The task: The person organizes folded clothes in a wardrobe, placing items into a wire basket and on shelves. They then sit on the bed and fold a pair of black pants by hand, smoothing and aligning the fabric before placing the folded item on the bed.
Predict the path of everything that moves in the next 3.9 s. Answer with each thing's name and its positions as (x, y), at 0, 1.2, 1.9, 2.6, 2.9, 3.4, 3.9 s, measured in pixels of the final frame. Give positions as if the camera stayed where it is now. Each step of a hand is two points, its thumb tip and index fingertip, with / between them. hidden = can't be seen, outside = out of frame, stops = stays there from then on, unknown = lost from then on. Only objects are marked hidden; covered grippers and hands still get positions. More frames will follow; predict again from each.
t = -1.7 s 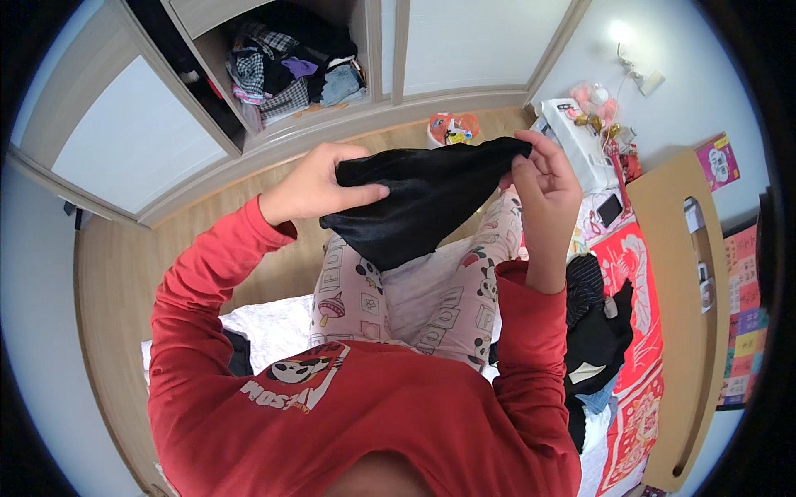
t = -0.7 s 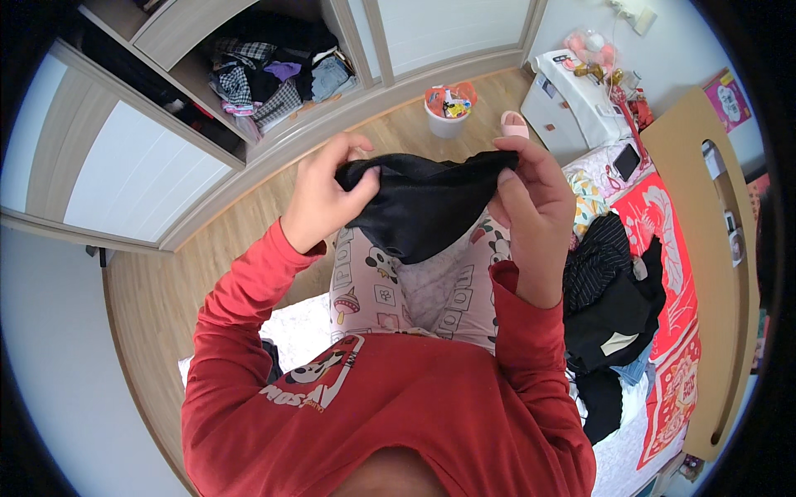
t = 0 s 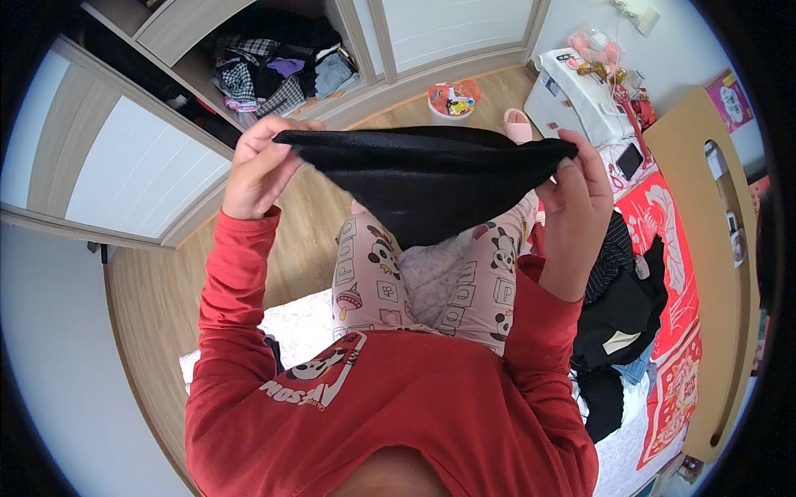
black long-sleeved garment: (425, 178) (458, 203) (419, 234) (436, 219) (450, 213) (450, 227) (478, 258)
left hand: (291, 140)/(299, 139) (396, 243)/(408, 199) (376, 315)/(365, 303) (316, 302)/(316, 293) (335, 278)/(331, 270) (350, 249)/(348, 243) (411, 248)/(408, 241)
right hand: (561, 160)/(559, 130) (506, 138)/(496, 100) (510, 167)/(500, 128) (580, 158)/(570, 129) (596, 158)/(595, 128) (558, 198)/(554, 158) (576, 278)/(573, 273)

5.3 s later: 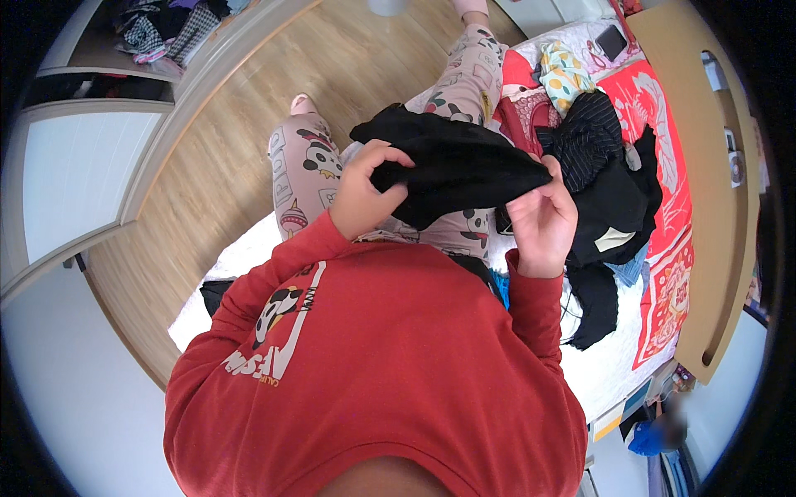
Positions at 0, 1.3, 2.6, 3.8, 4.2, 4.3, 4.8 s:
black long-sleeved garment: (450, 168) (449, 172) (302, 87) hidden (222, 103) (346, 129) (434, 174)
left hand: (414, 182)/(406, 162) (383, 165)/(391, 153) (220, 112)/(221, 105) unknown
right hand: (539, 185)/(547, 163) (567, 179)/(573, 158) (419, 40)/(403, 20) (24, 302)/(13, 279) (355, 134)/(340, 98) (480, 166)/(477, 150) (506, 236)/(510, 225)

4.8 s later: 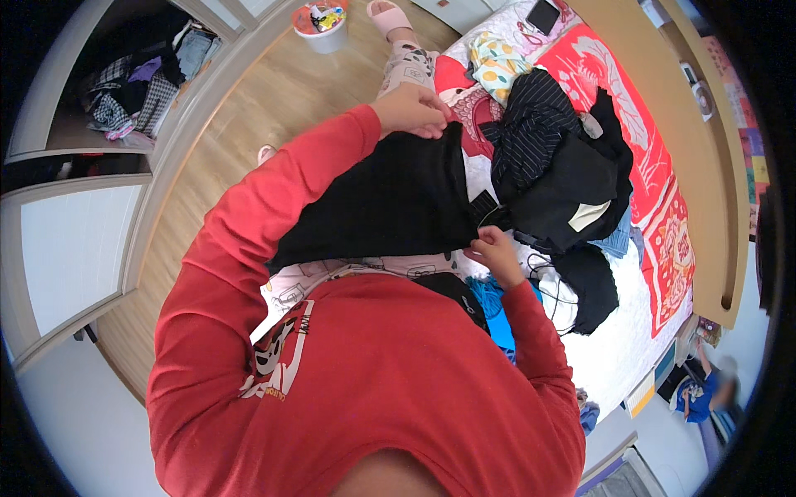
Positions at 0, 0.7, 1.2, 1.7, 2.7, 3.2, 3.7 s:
black long-sleeved garment: (383, 199) (345, 199) (321, 213) (330, 220) (316, 239) (336, 233) (334, 234)
left hand: (441, 114)/(443, 110) (276, 262)/(251, 243) (243, 271)/(242, 270) (247, 265)/(250, 268) (212, 219)/(209, 209) (256, 234)/(261, 236) (264, 248)/(267, 259)
right hand: (472, 241)/(475, 229) (480, 211)/(480, 193) (514, 192)/(510, 184) (525, 260)/(525, 258) (512, 263)/(513, 259) (495, 255)/(497, 252) (488, 253)/(490, 252)

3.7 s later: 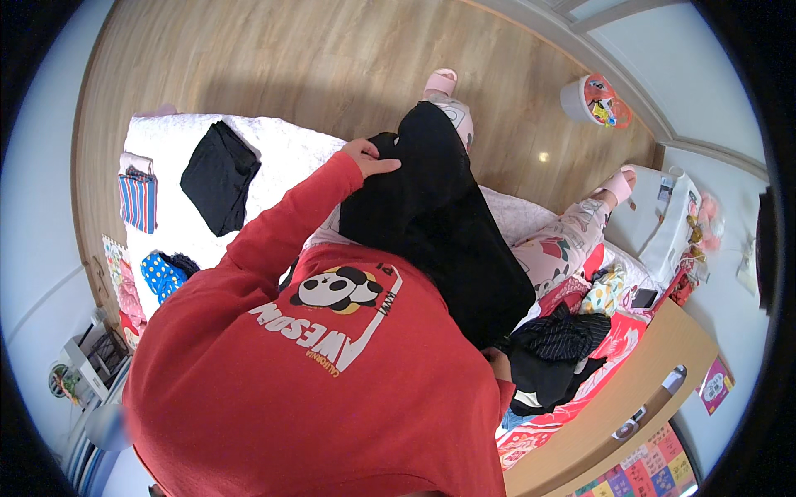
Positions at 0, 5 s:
black long-sleeved garment: (442, 230) (525, 184)
left hand: (395, 162)/(376, 163) (274, 105)/(316, 103)

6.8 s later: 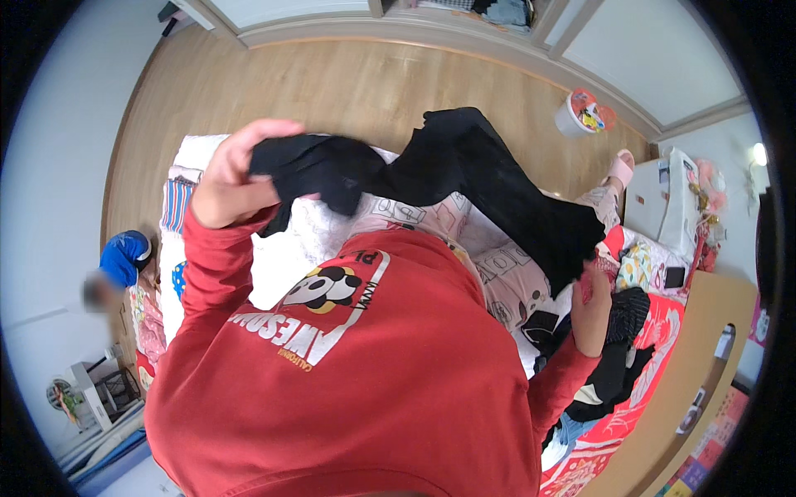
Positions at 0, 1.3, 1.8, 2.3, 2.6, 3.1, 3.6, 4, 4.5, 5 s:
black long-sleeved garment: (460, 159) (377, 140) (400, 110) (427, 121) (438, 124) (431, 124) (370, 162) (474, 194) (450, 182) (453, 174)
left hand: (272, 194)/(286, 129) (302, 108)/(357, 85) (316, 78)/(369, 29) (336, 38)/outside (367, 56)/(367, 16) (353, 29)/outside unknown
right hand: (577, 286)/(585, 266) (446, 140)/(446, 123) (449, 154)/(468, 121) (525, 69)/(565, 55) (540, 56)/(578, 45) (571, 45)/(604, 39) (582, 57)/outside (583, 255)/(581, 225) (488, 417)/(470, 407) (687, 254)/(668, 249)

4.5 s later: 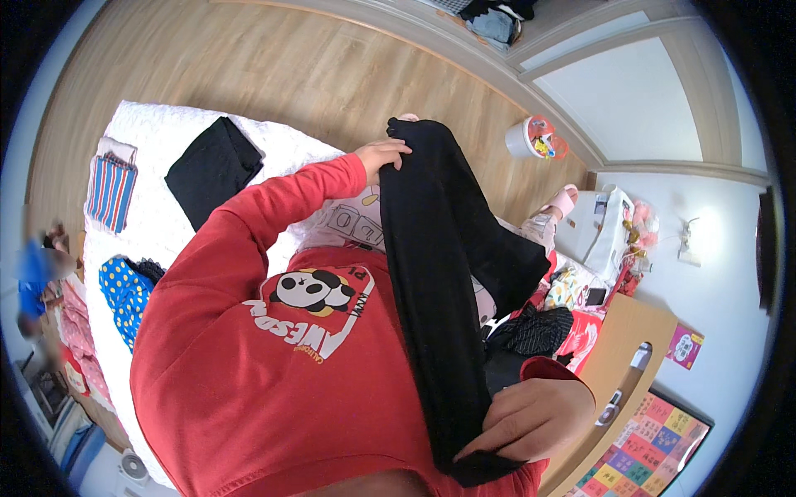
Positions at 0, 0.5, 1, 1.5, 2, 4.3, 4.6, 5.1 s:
black long-sleeved garment: (448, 230) (452, 222) (464, 193) (475, 188) (485, 201) (482, 221) stops
left hand: (389, 173)/(395, 163) (366, 187)/(379, 185) (384, 172)/(379, 175) (383, 162)/(380, 158) (460, 169)/(465, 166) (445, 154)/(431, 152) (446, 146)/(442, 141) (456, 210)/(461, 218)
right hand: (519, 457)/(501, 451) (644, 352)/(632, 346) (614, 149)/(610, 143) (599, 152)/(595, 144) (581, 171)/(575, 163) (459, 271)/(455, 257) (455, 273)/(450, 261) (468, 274)/(461, 261)

